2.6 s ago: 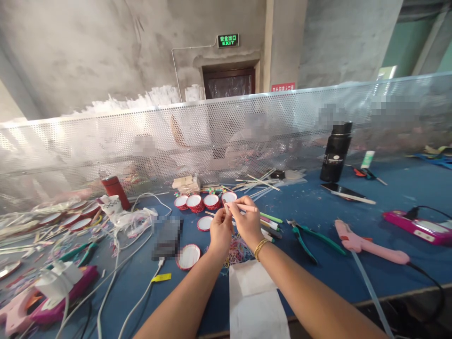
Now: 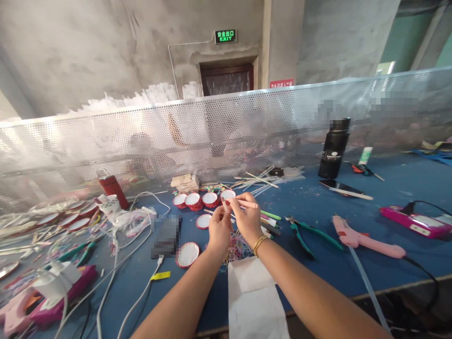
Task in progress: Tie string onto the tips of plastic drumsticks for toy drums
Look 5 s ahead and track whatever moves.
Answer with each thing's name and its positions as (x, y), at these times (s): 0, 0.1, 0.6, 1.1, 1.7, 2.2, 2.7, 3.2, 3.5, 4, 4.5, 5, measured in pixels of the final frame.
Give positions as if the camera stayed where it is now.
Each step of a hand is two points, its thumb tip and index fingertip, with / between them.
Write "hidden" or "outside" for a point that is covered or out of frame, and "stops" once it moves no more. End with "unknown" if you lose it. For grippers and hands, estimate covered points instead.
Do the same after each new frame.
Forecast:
right hand: (231, 199)/(235, 205) (231, 199)/(235, 205) (230, 199)/(234, 205) (230, 199)/(233, 205) (232, 198)/(235, 204) (232, 198)/(235, 204) (231, 198)/(234, 205) (231, 198)/(234, 204) (231, 197)/(235, 204) (231, 197)/(235, 204) (233, 197)/(236, 203) (242, 191)/(239, 194)

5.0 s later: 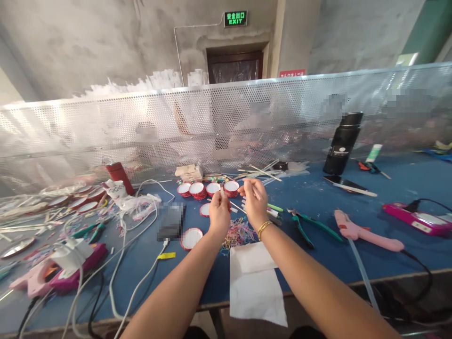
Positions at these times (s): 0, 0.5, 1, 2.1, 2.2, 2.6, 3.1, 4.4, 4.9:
small flat wooden stick: (222, 192) (218, 191) hidden (213, 193) (212, 193) (215, 194) (215, 195) (223, 192) (224, 192)
pink pen: (253, 188) (259, 180) (235, 209) (257, 194) (257, 194) (245, 194) (244, 193) (247, 216) (247, 216)
right hand: (247, 180)/(243, 183) (247, 177)/(246, 179) (236, 210)/(231, 205) (247, 187)/(238, 187) (248, 187)/(241, 189) (241, 192)/(243, 195) (238, 188)/(239, 198) (257, 200)/(259, 204) (261, 213)/(260, 213)

